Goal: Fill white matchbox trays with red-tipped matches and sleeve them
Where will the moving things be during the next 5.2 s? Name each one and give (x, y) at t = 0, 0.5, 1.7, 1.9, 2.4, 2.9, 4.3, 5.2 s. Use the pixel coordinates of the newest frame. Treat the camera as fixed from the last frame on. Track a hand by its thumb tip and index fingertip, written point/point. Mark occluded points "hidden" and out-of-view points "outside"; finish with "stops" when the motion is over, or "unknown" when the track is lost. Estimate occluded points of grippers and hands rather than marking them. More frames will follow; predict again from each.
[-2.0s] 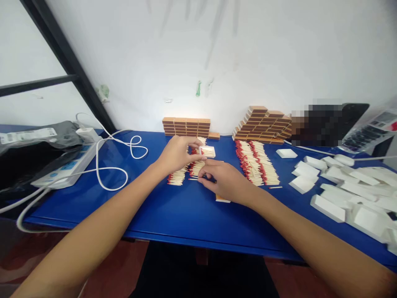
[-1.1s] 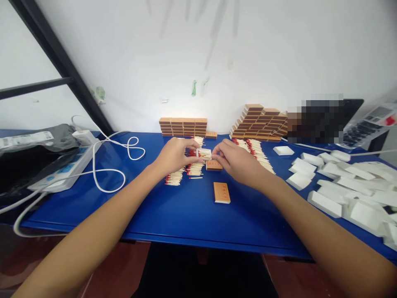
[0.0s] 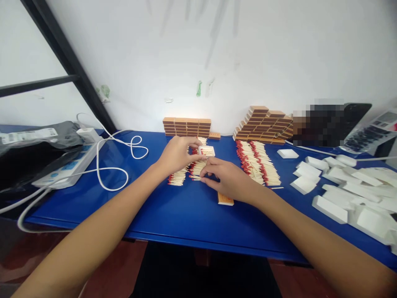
left hand: (207, 158)/(203, 149) (207, 159)/(202, 149) (208, 164)/(205, 153) (212, 169)/(209, 156) (205, 158)/(202, 150) (203, 159)/(201, 150) (206, 159)/(201, 149) (210, 162)/(207, 151)
right hand: (204, 179)/(202, 181) (206, 179)/(208, 182) (217, 156)/(218, 160) (217, 158)/(217, 160) (200, 180)/(201, 180) (208, 168)/(209, 171) (204, 178)/(204, 181) (217, 154)/(216, 157)

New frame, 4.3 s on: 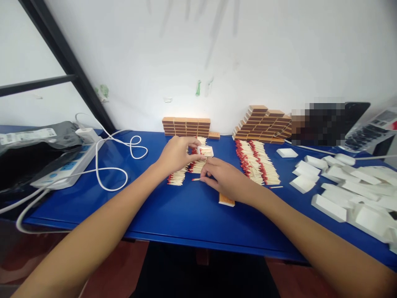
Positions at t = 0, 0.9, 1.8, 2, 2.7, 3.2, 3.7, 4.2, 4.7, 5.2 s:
white matchbox tray: (205, 151) (209, 153) (205, 150) (204, 150) (209, 155) (212, 158) (206, 149) (206, 149) (210, 155) (208, 152)
left hand: (206, 158)/(201, 148) (210, 162)/(206, 151) (205, 156)/(201, 146) (204, 157)/(200, 147) (208, 164)/(205, 151) (212, 168)/(209, 156) (206, 156)/(201, 147) (205, 156)/(201, 146) (208, 163)/(206, 152) (209, 160)/(205, 151)
right hand: (204, 178)/(204, 181) (217, 153)/(216, 157) (204, 177)/(203, 178) (204, 177)/(204, 179) (219, 153)/(220, 156) (217, 155)/(217, 157) (206, 174)/(201, 174) (204, 174)/(203, 177) (218, 155)/(219, 158) (215, 156)/(216, 159)

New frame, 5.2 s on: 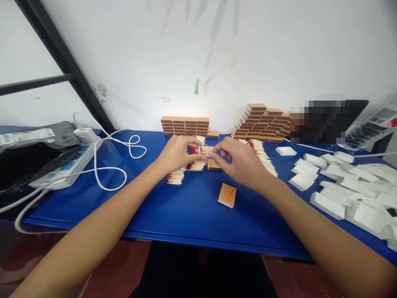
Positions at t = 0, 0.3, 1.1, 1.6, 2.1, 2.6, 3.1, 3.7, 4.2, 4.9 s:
left hand: (207, 159)/(203, 150) (201, 154)/(198, 145) (206, 162)/(203, 151) (208, 164)/(206, 152) stops
right hand: (213, 155)/(214, 158) (200, 173)/(198, 173) (218, 154)/(218, 156) (215, 158)/(215, 161) (212, 158)/(212, 159) (215, 159)/(215, 160) (214, 160)/(215, 160) (216, 159)/(214, 160) (215, 158)/(214, 161) (218, 158)/(219, 160)

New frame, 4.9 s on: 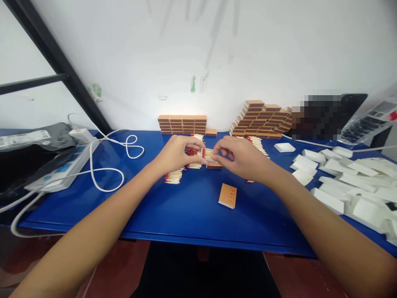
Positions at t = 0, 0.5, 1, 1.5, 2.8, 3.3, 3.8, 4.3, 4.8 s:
white matchbox tray: (208, 154) (199, 144) (202, 146) (201, 147) (209, 155) (201, 146) (203, 147) (201, 148) (208, 155)
left hand: (209, 164)/(206, 152) (198, 151)/(195, 141) (201, 154)/(198, 143) (201, 154)/(197, 145) (207, 165)/(204, 154) (201, 153)/(197, 144) (204, 154)/(199, 146) (200, 155)/(197, 145) (206, 164)/(203, 152)
right hand: (216, 156)/(217, 158) (204, 170)/(202, 171) (201, 170)/(200, 172) (204, 172)/(203, 175) (214, 153)/(214, 155) (202, 170)/(199, 172) (201, 170)/(195, 170) (201, 173)/(203, 175) (213, 152)/(215, 154)

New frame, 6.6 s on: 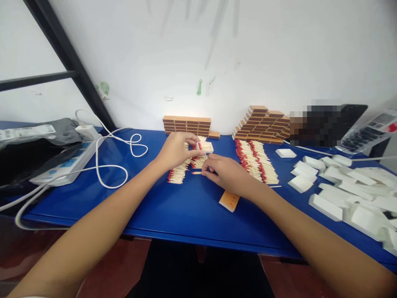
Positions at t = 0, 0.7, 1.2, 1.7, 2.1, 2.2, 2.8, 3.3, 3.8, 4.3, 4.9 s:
white matchbox tray: (205, 147) (203, 150) (208, 154) (209, 157) (206, 150) (205, 150) (206, 152) (205, 152) (210, 156) (211, 157) (207, 149)
left hand: (205, 154)/(201, 145) (203, 157)/(200, 147) (209, 164)/(205, 153) (209, 166)/(207, 155) (205, 158)/(203, 148) (204, 158)/(202, 147) (205, 159)/(202, 150) (205, 159)/(201, 149) (209, 165)/(207, 154) (210, 166)/(207, 155) (206, 157)/(203, 146)
right hand: (205, 172)/(205, 174) (211, 164)/(211, 167) (215, 158)/(213, 160) (214, 159)/(212, 160) (210, 163)/(210, 165) (208, 168)/(207, 169) (205, 172)/(203, 172) (207, 171)/(208, 175) (215, 158)/(214, 160) (215, 156)/(214, 159) (217, 162)/(219, 155)

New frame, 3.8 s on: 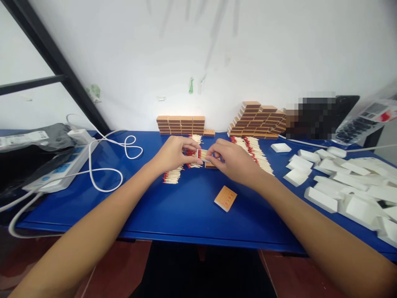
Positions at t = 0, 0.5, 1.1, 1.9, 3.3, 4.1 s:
white matchbox tray: (204, 155) (205, 155) (201, 148) (202, 149) (196, 149) hidden
orange matchbox sleeve: (210, 165) (210, 165) (210, 165) (218, 149) (207, 148) (210, 128)
left hand: (203, 164)/(201, 152) (205, 165)/(202, 154) (201, 156)/(197, 145) (201, 156)/(197, 146) (203, 158)/(200, 148) (171, 126)/(173, 124)
right hand: (209, 156)/(209, 159) (209, 155)/(209, 157) (212, 160)/(214, 153) (219, 158)/(221, 151) (206, 158)/(207, 148) (212, 133)/(215, 129)

